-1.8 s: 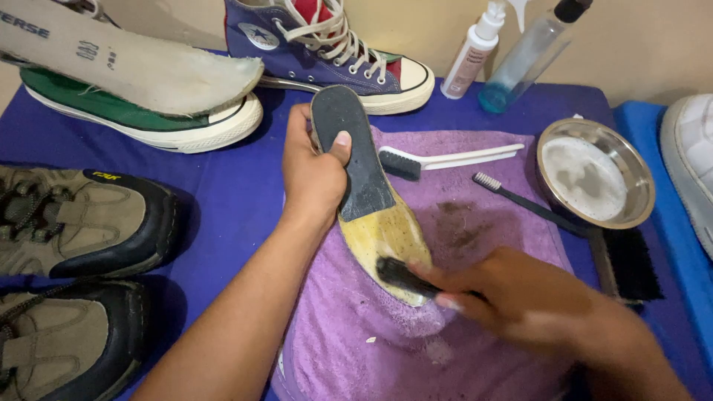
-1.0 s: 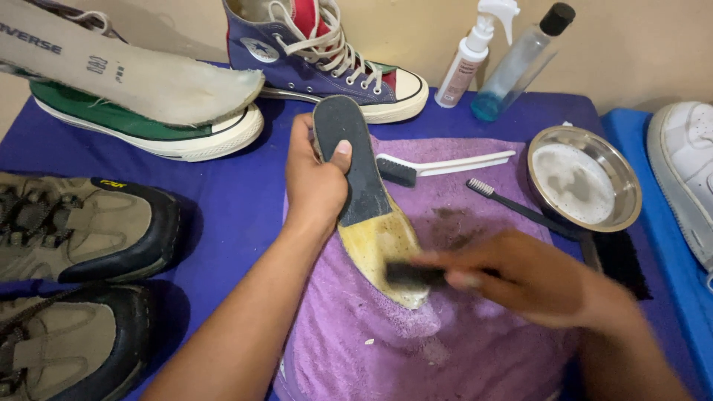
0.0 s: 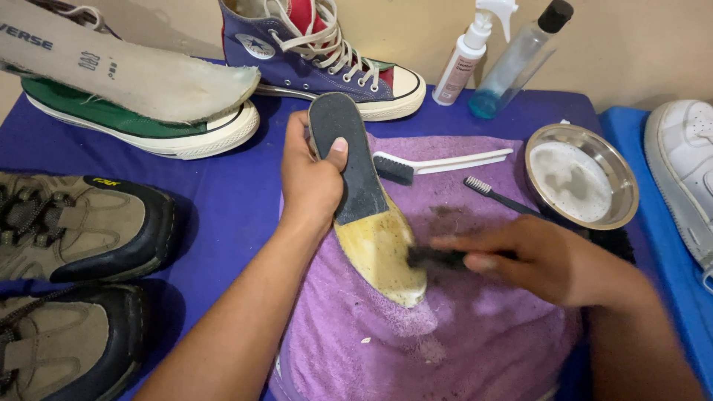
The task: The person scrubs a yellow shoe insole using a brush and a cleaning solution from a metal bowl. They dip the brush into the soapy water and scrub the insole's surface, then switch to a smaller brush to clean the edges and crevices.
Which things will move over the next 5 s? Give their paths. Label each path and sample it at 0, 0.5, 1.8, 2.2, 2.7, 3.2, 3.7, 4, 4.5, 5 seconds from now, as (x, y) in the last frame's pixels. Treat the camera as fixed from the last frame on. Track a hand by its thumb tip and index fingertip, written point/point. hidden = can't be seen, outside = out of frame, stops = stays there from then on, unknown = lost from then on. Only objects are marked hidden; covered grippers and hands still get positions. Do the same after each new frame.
black scrubbing brush: (443, 258) (481, 232) (585, 163) (582, 168) (575, 169) (577, 163) (575, 160) (569, 161) (605, 153) (633, 150)
left hand: (343, 143)/(329, 127) (342, 142)/(328, 124) (336, 139)/(320, 128) (336, 140)/(321, 128) (338, 140)/(322, 128) (339, 139)/(324, 130) (339, 140)/(323, 129) (340, 141)/(324, 128) (339, 137)/(326, 128) (333, 132)/(317, 126)
right hand: (467, 264)/(427, 247) (527, 237)/(485, 219) (578, 169)/(599, 170) (557, 159)/(596, 183) (541, 162)/(591, 187) (557, 166)/(583, 165) (584, 175)/(580, 172) (566, 164)/(581, 173) (607, 176)/(609, 134) (612, 162)/(624, 148)

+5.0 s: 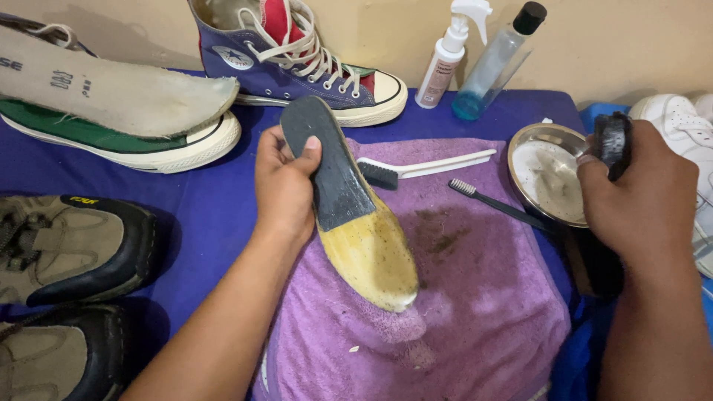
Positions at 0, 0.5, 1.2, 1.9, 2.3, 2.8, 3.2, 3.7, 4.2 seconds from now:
yellow and dark gray insole: (349, 207) (345, 208) (333, 202) (326, 200) (331, 198) (334, 192) (330, 190) (327, 190) (275, 165)
black scrubbing brush: (612, 147) (532, 180) (453, 206) (473, 206) (421, 261) (345, 339) (348, 326) (497, 210) (507, 194)
left hand: (315, 141)/(299, 135) (288, 132)/(289, 125) (289, 136)/(277, 135) (279, 136)/(267, 137) (284, 135)/(276, 134) (271, 128)/(272, 124) (266, 128)/(265, 125) (263, 126)/(248, 129) (218, 150)/(180, 122)
right hand: (592, 160)/(603, 145) (504, 186)/(521, 191) (471, 217)/(469, 173) (469, 220)/(481, 170) outside/(384, 398) (358, 333)/(340, 311) (357, 332)/(334, 306) (474, 225)/(480, 208) (470, 198)/(491, 183)

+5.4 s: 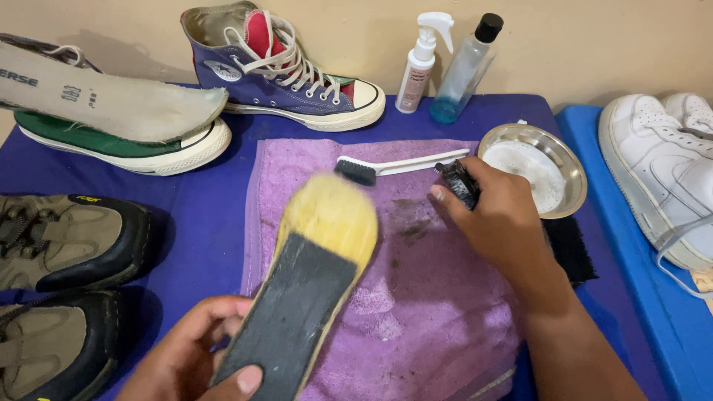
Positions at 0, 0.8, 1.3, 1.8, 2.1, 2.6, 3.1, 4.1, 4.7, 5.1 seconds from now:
yellow and dark gray insole: (303, 287) (360, 263) (359, 269) (356, 258) (344, 257) stops
black scrubbing brush: (462, 186) (461, 186) (460, 186) (471, 163) (548, 154) (524, 165) (523, 167) (547, 153) (550, 149) (540, 156)
left hand: (257, 373)/(257, 312) (354, 338)/(324, 252) (352, 304)/(325, 267) (343, 286)/(336, 270) (337, 286)/(309, 272) (311, 178)/(300, 173) (318, 180)/(318, 157) (344, 174)/(344, 149) (334, 159)/(341, 146) (333, 162)/(340, 146)
right hand: (435, 189)/(457, 183) (436, 187)/(450, 183) (437, 194)/(458, 174) (462, 179)/(468, 139) (537, 168)/(551, 138) (540, 179)/(536, 175) (531, 182)/(533, 168) (556, 174)/(556, 148) (565, 169)/(554, 149) (558, 178)/(549, 149)

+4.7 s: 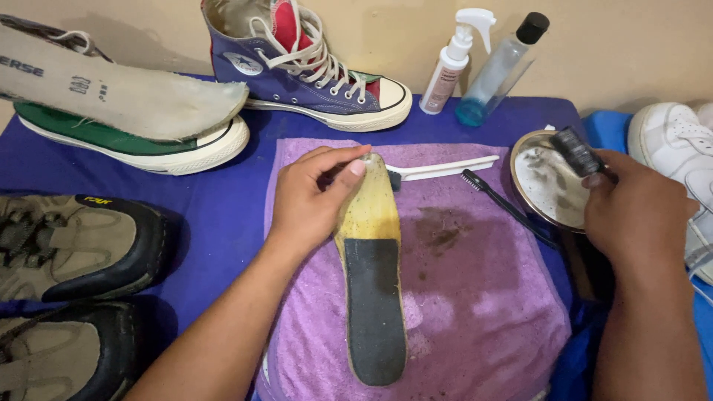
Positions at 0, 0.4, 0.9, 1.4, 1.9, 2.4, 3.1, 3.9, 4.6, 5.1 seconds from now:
black scrubbing brush: (583, 157) (572, 164) (568, 165) (574, 160) (442, 221) (398, 214) (379, 178) (401, 166) (410, 164) (397, 178)
left hand: (362, 164)/(368, 150) (361, 167)/(367, 150) (364, 171)/(366, 149) (361, 178)/(367, 147) (363, 183)/(363, 145) (362, 190)/(369, 144) (365, 191)/(369, 162) (363, 189)/(368, 170) stops
right hand: (599, 179)/(586, 157) (592, 188)/(582, 157) (585, 185)/(584, 159) (575, 179)/(591, 164) (460, 224)/(441, 211) (413, 228)/(412, 208) (385, 182)/(395, 169) (409, 168)/(426, 160) (417, 165)/(437, 155) (408, 174)/(421, 169)

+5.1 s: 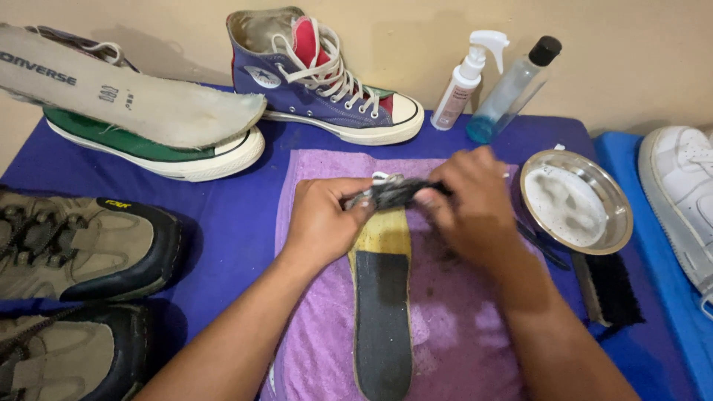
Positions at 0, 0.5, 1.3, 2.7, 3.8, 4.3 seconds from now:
black scrubbing brush: (405, 193) (414, 185) (427, 182) (425, 185) (404, 197) (416, 183)
right hand: (417, 189)/(429, 185) (425, 185)/(443, 176) (438, 176)/(455, 174) (436, 177)/(455, 175) (417, 187)/(442, 183) (429, 173)/(452, 170)

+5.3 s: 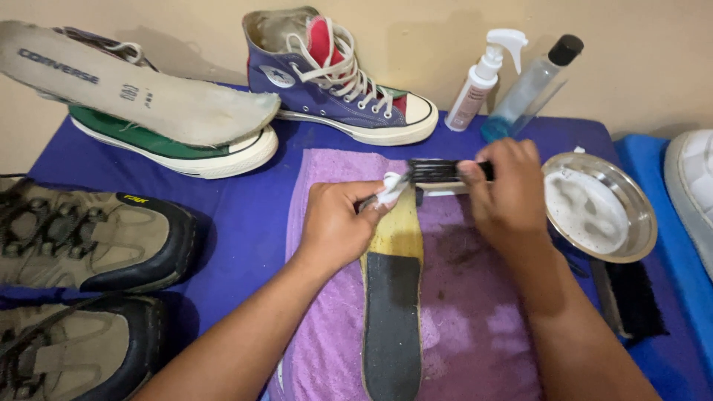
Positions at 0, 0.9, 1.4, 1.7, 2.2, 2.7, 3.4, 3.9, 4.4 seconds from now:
black scrubbing brush: (444, 170) (426, 184) (437, 183) (454, 171) (411, 198) (436, 182) (443, 174) (407, 201) (413, 191)
right hand: (460, 167)/(479, 167) (444, 172)/(460, 172) (460, 164)/(469, 173) (472, 164)/(489, 172) (421, 185)/(446, 183) (449, 173)/(475, 172) (456, 168)/(482, 171) (424, 188)/(446, 185) (423, 181)/(450, 180)

